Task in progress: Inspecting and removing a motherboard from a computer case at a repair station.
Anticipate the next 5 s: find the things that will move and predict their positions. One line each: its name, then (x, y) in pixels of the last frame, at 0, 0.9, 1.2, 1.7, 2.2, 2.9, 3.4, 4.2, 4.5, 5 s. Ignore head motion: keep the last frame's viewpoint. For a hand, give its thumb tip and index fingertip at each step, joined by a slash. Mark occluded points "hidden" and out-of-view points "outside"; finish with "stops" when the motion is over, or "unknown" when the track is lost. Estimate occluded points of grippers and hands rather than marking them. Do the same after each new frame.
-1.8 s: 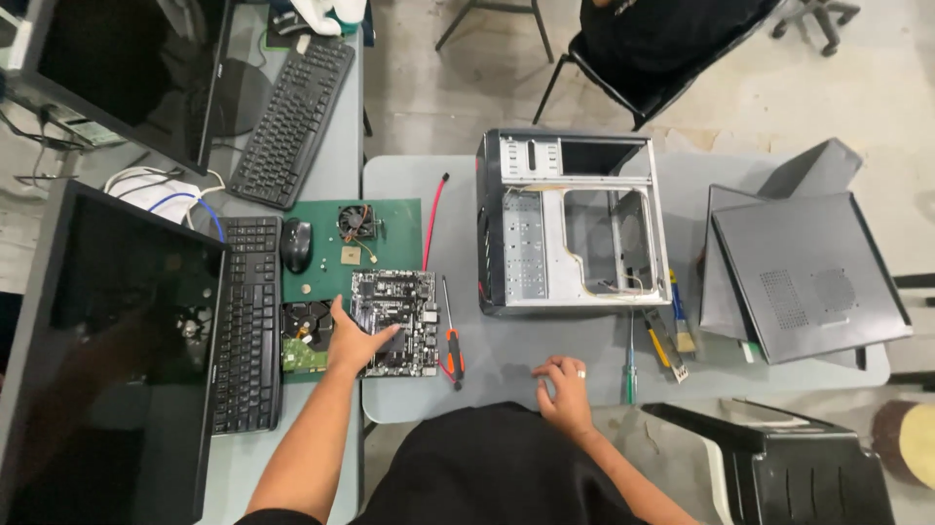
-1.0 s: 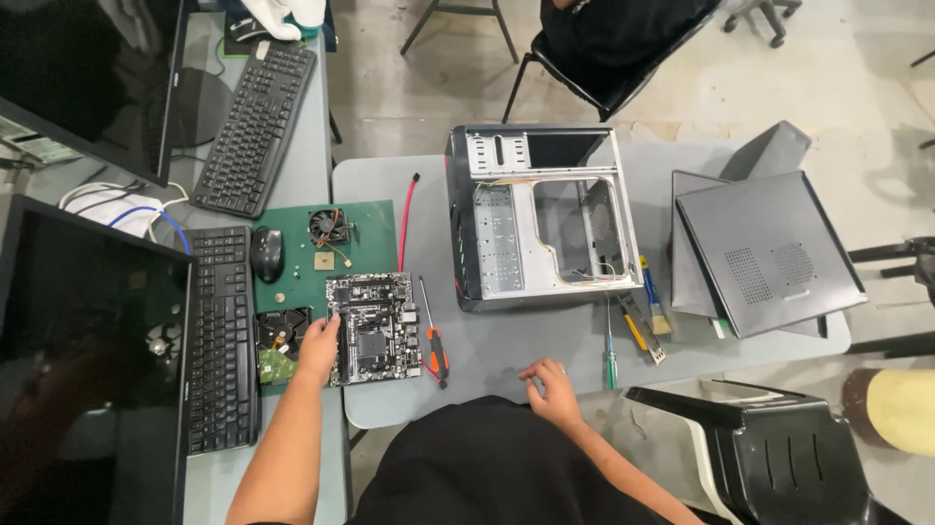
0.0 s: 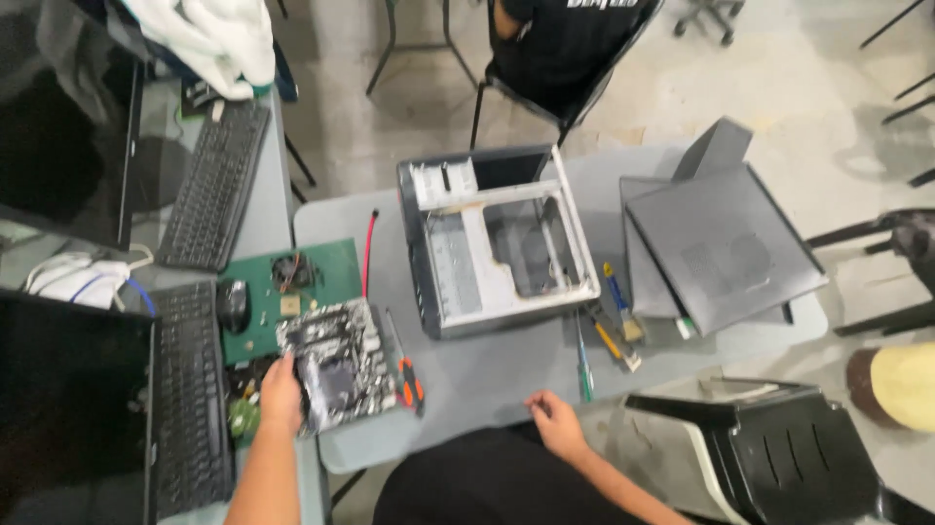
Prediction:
black motherboard: (337, 366) (429, 369) (493, 359) (510, 350) (481, 327) (431, 331) (453, 311) (558, 306) (558, 308) (486, 299)
left hand: (286, 355)/(286, 360) (371, 372)/(374, 368) (447, 356)/(448, 342) (455, 354)/(491, 343) (430, 317)/(474, 317) (379, 316)/(433, 320) (397, 303)/(445, 301) (505, 303)/(557, 300) (499, 318)/(542, 311) (433, 314)/(473, 290)
right hand: (534, 408)/(528, 405) (524, 368)/(499, 357) (556, 364)/(548, 339) (577, 360)/(569, 332) (562, 340)/(542, 323) (494, 415)/(489, 413) (552, 384)/(543, 385) (605, 405)/(600, 409) (605, 378)/(601, 384) (544, 429)/(539, 436)

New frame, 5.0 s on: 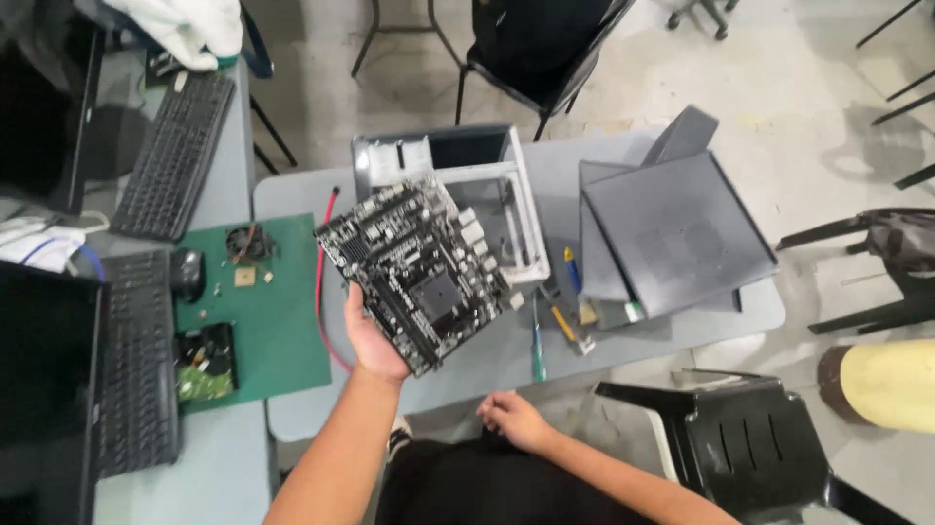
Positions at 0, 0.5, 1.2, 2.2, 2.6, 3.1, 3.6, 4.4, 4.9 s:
black motherboard: (415, 273) (333, 301) (343, 282) (347, 290) (331, 280) (353, 283) (366, 272) (366, 294) (307, 283)
left hand: (358, 285)/(404, 264) (268, 317)/(325, 297) (282, 289)/(339, 276) (287, 294)/(337, 278) (279, 294)/(324, 274) (294, 296)/(334, 277) (301, 276)/(345, 267) (306, 290)/(352, 280) (238, 279)/(302, 264)
right hand: (487, 408)/(482, 416) (449, 404)/(440, 404) (512, 371)/(504, 373) (545, 351)/(552, 335) (552, 323)/(560, 316) (556, 315)/(564, 300) (544, 288)/(556, 289) (534, 322)/(540, 308) (450, 178)/(516, 142)

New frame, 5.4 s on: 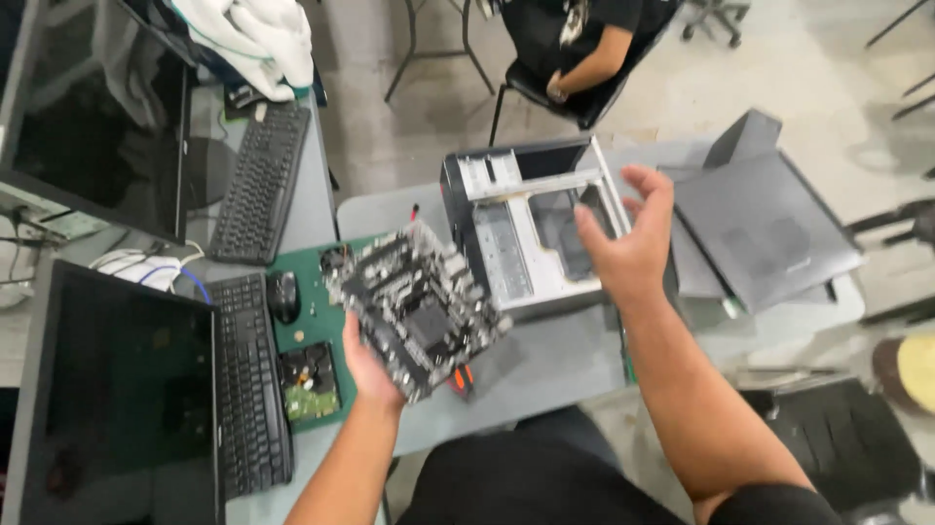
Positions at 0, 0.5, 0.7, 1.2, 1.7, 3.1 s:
black motherboard: (418, 308) (476, 299) (520, 301) (523, 326) (488, 329) (422, 315)
left hand: (354, 310)/(400, 291) (416, 305)/(458, 276) (465, 304)/(500, 274) (481, 345)/(496, 313) (440, 353)/(463, 318) (370, 330)/(395, 291)
right hand: (577, 212)/(634, 172) (641, 234)/(706, 183) (623, 276)/(640, 250) (612, 321)/(611, 285) (617, 382)/(615, 357) (618, 365)/(620, 338)

